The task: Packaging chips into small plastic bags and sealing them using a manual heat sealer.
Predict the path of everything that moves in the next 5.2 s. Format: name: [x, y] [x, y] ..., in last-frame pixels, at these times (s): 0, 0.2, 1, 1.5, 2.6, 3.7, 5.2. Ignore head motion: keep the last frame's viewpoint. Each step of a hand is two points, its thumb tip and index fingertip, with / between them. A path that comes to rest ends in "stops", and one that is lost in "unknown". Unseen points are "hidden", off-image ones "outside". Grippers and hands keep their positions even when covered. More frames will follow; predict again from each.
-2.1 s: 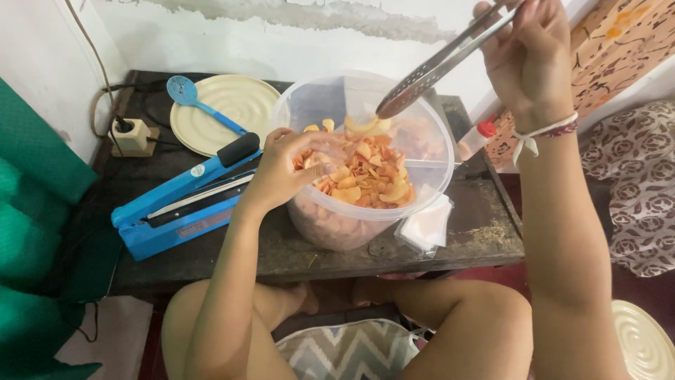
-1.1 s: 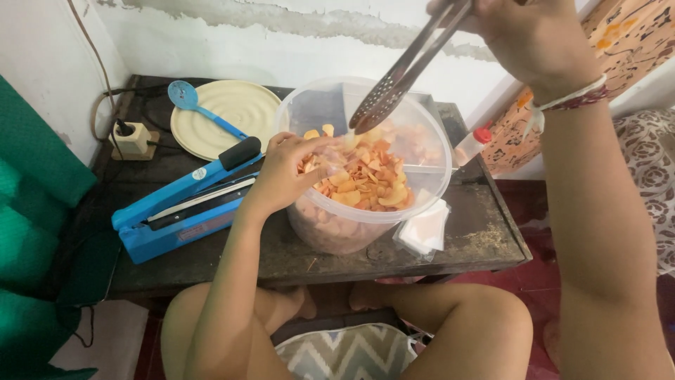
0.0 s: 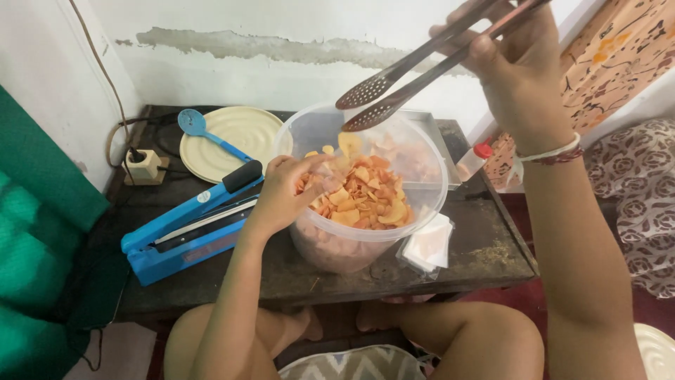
metal tongs: [443, 55] [440, 57] [437, 17] outside [329, 44] [399, 40] [306, 192]
small clear plastic bag: [332, 169] [331, 170] [292, 145] [173, 125] [193, 152] [179, 154] [240, 159]
large yellow chip: [349, 145] [349, 148] [296, 116] [188, 102] [201, 133] [179, 136] [238, 141]
left hand: [325, 186]/[330, 160] [329, 185]/[329, 159] [302, 163]/[292, 133] [184, 149]/[145, 121] [228, 144]/[168, 120] [209, 145]/[160, 121] [262, 183]/[232, 131]
right hand: [471, 43]/outside [470, 42]/[484, 2] [479, 2]/outside [357, 6]/outside [300, 70]/[332, 8] [372, 40]/outside [260, 133]/[262, 135]

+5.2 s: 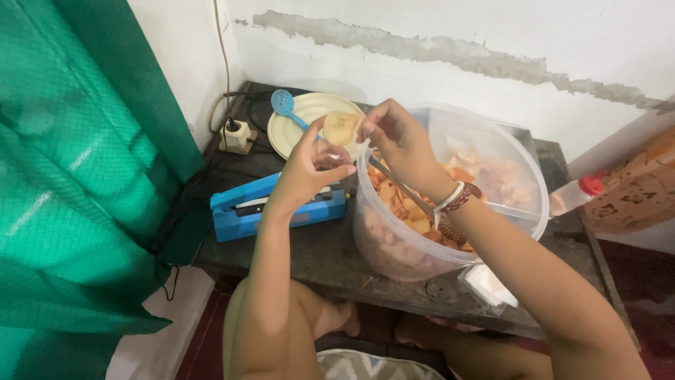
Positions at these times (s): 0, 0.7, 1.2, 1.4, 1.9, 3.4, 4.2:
small clear plastic bag: [337, 146] [331, 158] [327, 163] [330, 163] [331, 160] [345, 158] [342, 167]
large yellow chip: [340, 129] [332, 148] [327, 154] [330, 157] [331, 155] [337, 162] [334, 175]
left hand: [351, 172]/[334, 118] [329, 134]/[335, 124] [320, 131]/[333, 125] [325, 138]/[336, 133] [326, 130]/[330, 126] [349, 140]/[349, 136] [358, 149]/[350, 150]
right hand: [363, 124]/[364, 126] [349, 141]/[353, 138] [348, 152]/[348, 150] [351, 152]/[353, 149] [354, 150]/[356, 147] [363, 129]/[368, 130] [364, 136]/[366, 134]

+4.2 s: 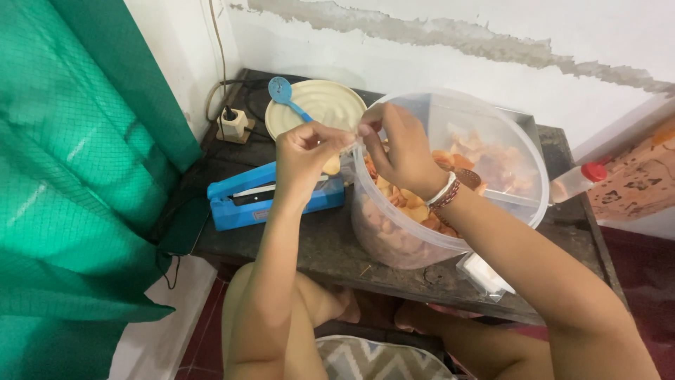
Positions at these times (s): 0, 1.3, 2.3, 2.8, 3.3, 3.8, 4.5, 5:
small clear plastic bag: [340, 156] [316, 128] [310, 114] [314, 132] [313, 120] [308, 131] [313, 126] [318, 123]
large yellow chip: [331, 165] [324, 135] [331, 125] [334, 134] [340, 130] [330, 134] [325, 137] [336, 131]
left hand: [355, 138]/[347, 138] [306, 118]/[305, 111] [308, 116]/[319, 100] [311, 119]/[315, 111] [315, 118]/[331, 110] [309, 117]/[312, 116] [292, 108]/[311, 109] [316, 113]/[324, 113]
right hand: [361, 125]/[363, 122] [345, 146]/[350, 134] [355, 121]/[359, 126] [349, 129]/[354, 127] [357, 118]/[362, 120] [349, 134]/[354, 118] [349, 136]/[352, 136] [358, 121]/[360, 128]

